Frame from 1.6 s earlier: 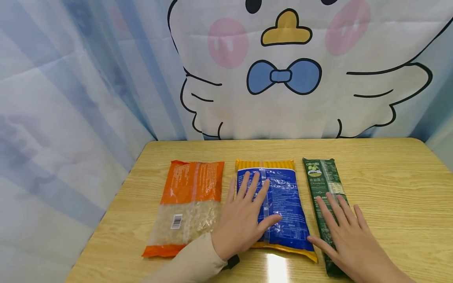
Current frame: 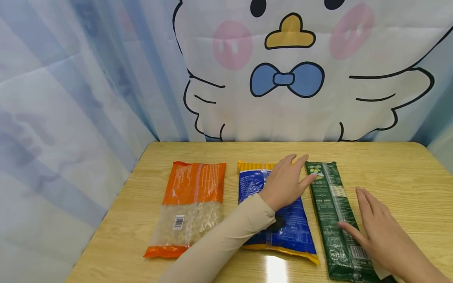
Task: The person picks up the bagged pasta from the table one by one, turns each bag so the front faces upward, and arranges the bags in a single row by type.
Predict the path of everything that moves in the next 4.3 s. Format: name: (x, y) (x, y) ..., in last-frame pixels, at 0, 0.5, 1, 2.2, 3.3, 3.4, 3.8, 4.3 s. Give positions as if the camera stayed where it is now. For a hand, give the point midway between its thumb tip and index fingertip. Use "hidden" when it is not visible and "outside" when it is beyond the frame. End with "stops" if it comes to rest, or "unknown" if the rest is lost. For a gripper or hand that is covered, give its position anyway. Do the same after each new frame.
green spaghetti bag: (337, 215) (337, 215) (337, 215) (338, 214) (343, 209) (344, 208) (344, 206) (341, 205)
left hand: (312, 165) (316, 157) (313, 154) (318, 170) (321, 158) (321, 158) (319, 152) (320, 153)

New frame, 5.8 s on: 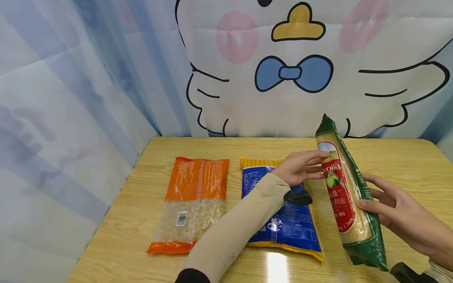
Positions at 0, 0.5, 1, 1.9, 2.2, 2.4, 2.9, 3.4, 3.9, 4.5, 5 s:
green spaghetti bag: (350, 192) (349, 195) (345, 195) (349, 196) (348, 196) (344, 193) (344, 192) (349, 195) (355, 201) (360, 211) (360, 210)
left hand: (328, 152) (326, 153) (327, 152) (321, 158) (321, 162) (319, 159) (321, 156) (322, 159) (331, 166) (338, 175) (333, 173)
right hand: (357, 184) (359, 185) (352, 190) (359, 187) (359, 187) (356, 187) (357, 195) (361, 196) (368, 201) (368, 211) (363, 200)

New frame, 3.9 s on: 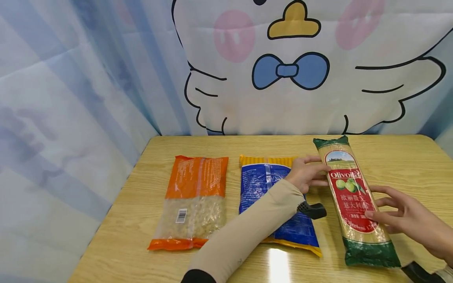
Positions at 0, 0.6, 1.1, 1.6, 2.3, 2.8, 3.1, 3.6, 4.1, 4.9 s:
green spaghetti bag: (352, 197) (357, 206) stops
left hand: (328, 162) (335, 171) (330, 169) (313, 153) (266, 144) (245, 147) (242, 152) (243, 159) (246, 163) (247, 156)
right hand: (365, 196) (365, 206) (360, 195) (343, 182) (311, 180) (301, 187) (300, 191) (299, 196) (299, 197) (302, 195)

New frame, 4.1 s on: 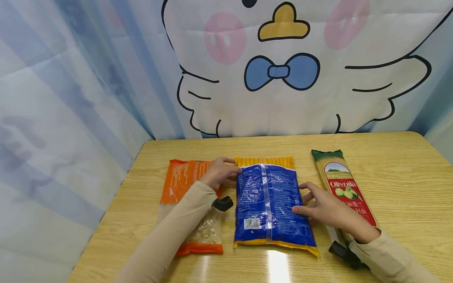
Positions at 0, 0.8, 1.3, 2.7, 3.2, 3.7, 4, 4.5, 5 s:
blue and yellow orecchiette bag: (272, 203) (270, 200) (271, 192) (268, 175) (268, 177) (267, 180) (270, 174) (272, 173) (267, 175)
left hand: (240, 165) (241, 157) (244, 147) (263, 123) (266, 128) (251, 139) (238, 149) (245, 163) (243, 164)
right hand: (294, 197) (297, 194) (298, 190) (276, 173) (278, 174) (283, 175) (289, 170) (292, 169) unknown

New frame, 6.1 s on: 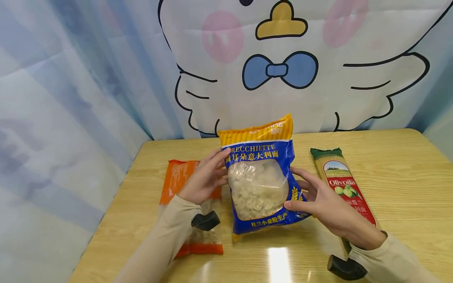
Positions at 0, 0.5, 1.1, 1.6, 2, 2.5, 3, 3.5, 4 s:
blue and yellow orecchiette bag: (261, 178) (261, 187) (263, 186) (267, 188) (273, 192) (278, 194) stops
left hand: (230, 148) (229, 151) (230, 149) (236, 150) (243, 153) (249, 156) (245, 154) (227, 149) (202, 151)
right hand: (287, 182) (286, 185) (294, 194) (298, 197) (305, 200) (307, 203) (314, 200) (294, 195) (264, 196)

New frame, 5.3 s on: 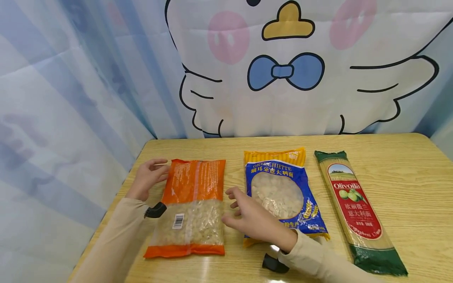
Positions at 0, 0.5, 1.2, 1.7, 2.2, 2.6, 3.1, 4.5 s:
orange and clear pasta bag: (190, 204) (190, 204) (190, 205) (189, 206) (187, 208) (182, 206) (178, 205) (195, 188)
left hand: (171, 163) (173, 171) (174, 175) (170, 174) (169, 173) (165, 166) (161, 157) (193, 149)
right hand: (224, 204) (217, 213) (217, 213) (217, 212) (218, 212) (217, 211) (200, 208) (203, 192)

